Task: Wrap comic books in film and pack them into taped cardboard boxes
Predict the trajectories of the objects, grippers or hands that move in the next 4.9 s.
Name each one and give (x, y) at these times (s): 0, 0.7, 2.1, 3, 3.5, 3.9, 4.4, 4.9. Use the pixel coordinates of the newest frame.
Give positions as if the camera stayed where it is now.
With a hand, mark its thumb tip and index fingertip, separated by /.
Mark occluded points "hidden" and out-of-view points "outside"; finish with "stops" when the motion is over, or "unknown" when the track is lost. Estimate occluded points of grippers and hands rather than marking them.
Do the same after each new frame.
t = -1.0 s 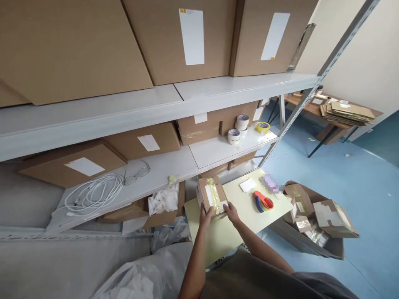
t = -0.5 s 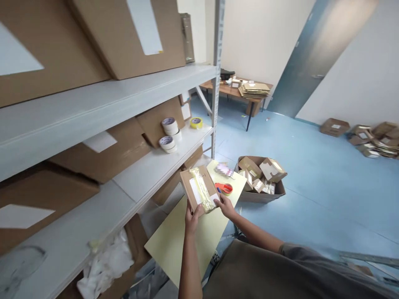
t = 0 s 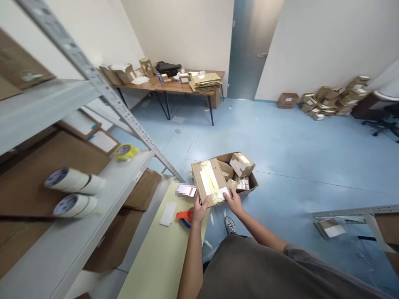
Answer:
taped cardboard box with white label: (210, 182) (246, 174) (258, 186) stops
orange and blue tape dispenser: (185, 218) (185, 218) (185, 218) (193, 214) (179, 229) (153, 256) outside outside
left hand: (209, 196)/(203, 188) (243, 172)/(232, 172) (151, 250)/(142, 243) (196, 259)/(189, 253) (185, 261)/(179, 256) (131, 298)/(121, 288) outside outside
right hand: (224, 193)/(225, 186) (266, 154)/(266, 151) (172, 217)/(169, 207) (191, 226)/(195, 217) unknown

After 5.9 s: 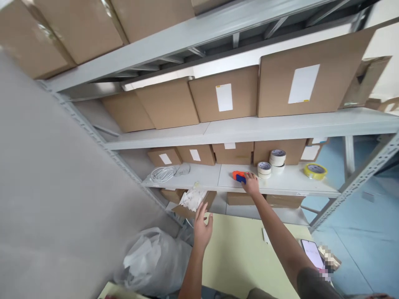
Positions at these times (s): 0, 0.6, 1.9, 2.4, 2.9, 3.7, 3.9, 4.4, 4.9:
small orange comic book: hidden outside outside outside outside (207, 257) (238, 245) (237, 237) (220, 222)
left hand: (210, 213)/(207, 202) (183, 274)/(178, 259) outside unknown
right hand: (243, 182)/(243, 173) (208, 232)/(205, 224) outside outside outside (221, 256)/(220, 246) (249, 248)/(247, 237) (243, 242)/(242, 229) (233, 229)/(236, 218)

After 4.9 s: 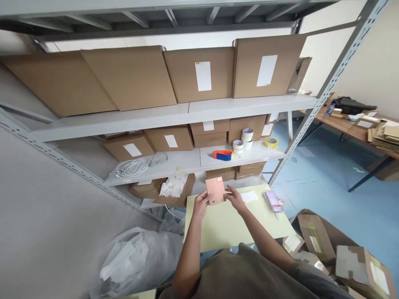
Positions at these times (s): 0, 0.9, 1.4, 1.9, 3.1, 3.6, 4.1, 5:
orange and blue tape dispenser: (223, 154) (223, 154) (223, 154) (223, 154) (223, 154) (223, 154) (220, 154) (223, 195)
small orange comic book: (216, 190) (222, 188) (223, 198) (226, 209) hidden (193, 207) stops
left hand: (213, 195)/(213, 190) (216, 191)/(215, 185) (221, 201)/(218, 196) (225, 214)/(218, 212) unknown
right hand: (224, 195)/(224, 188) (227, 191)/(227, 185) (230, 198)/(229, 195) (232, 208)/(233, 208) unknown

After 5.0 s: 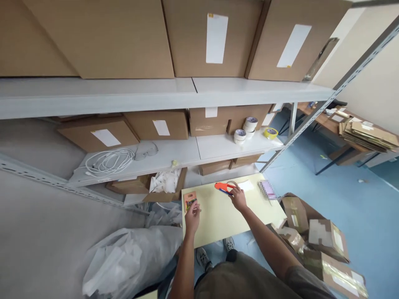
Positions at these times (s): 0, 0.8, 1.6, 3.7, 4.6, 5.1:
orange and blue tape dispenser: (225, 189) (256, 209) (259, 210) stops
translucent white wrapping film sheet: hidden hidden hidden (206, 214) (216, 197) (220, 213)
left hand: (200, 206)/(198, 201) (219, 217)/(215, 212) (142, 290)/(137, 284) (203, 218)/(201, 218) (185, 206)/(183, 206) (213, 223)/(214, 219)
right hand: (230, 193)/(229, 194) (258, 212)/(258, 211) (174, 240)/(166, 235) (211, 209)/(210, 206) (239, 198)/(242, 200) (236, 210)/(237, 213)

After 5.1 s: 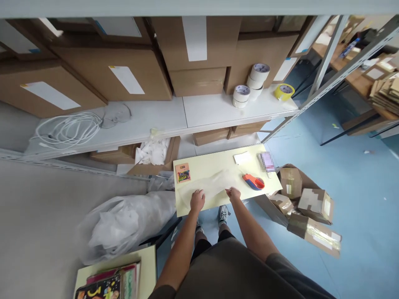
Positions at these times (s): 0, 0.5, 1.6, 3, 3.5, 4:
small orange comic book: (183, 173) (183, 173) (177, 175) (194, 187) (209, 183) (207, 183)
translucent white wrapping film sheet: (212, 186) (215, 183) (211, 185) (213, 184) (220, 180) (218, 181)
left hand: (205, 195)/(205, 191) (207, 194)/(207, 184) (176, 182)/(175, 180) (193, 191)/(193, 192) (217, 191)/(217, 187) (203, 192)/(203, 188)
right hand: (229, 183)/(230, 186) (225, 194)/(222, 185) (183, 180)/(181, 177) (194, 191)/(194, 187) (221, 182)/(221, 180) (210, 193)/(208, 190)

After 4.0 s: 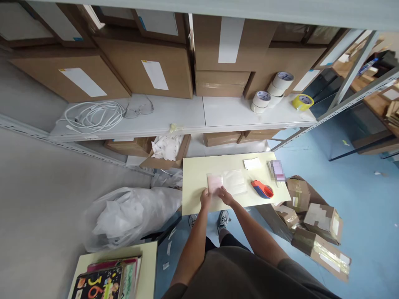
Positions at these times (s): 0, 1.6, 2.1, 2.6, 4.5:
small orange comic book: (215, 184) (224, 183) (212, 183) (189, 178) (199, 186)
translucent white wrapping film sheet: (226, 184) (224, 183) (212, 184) (190, 179) (199, 186)
left hand: (210, 193)/(210, 189) (224, 187)/(226, 187) unknown
right hand: (218, 195)/(215, 191) (234, 186)/(232, 185) (219, 185)/(217, 185) (193, 179)/(196, 176) outside

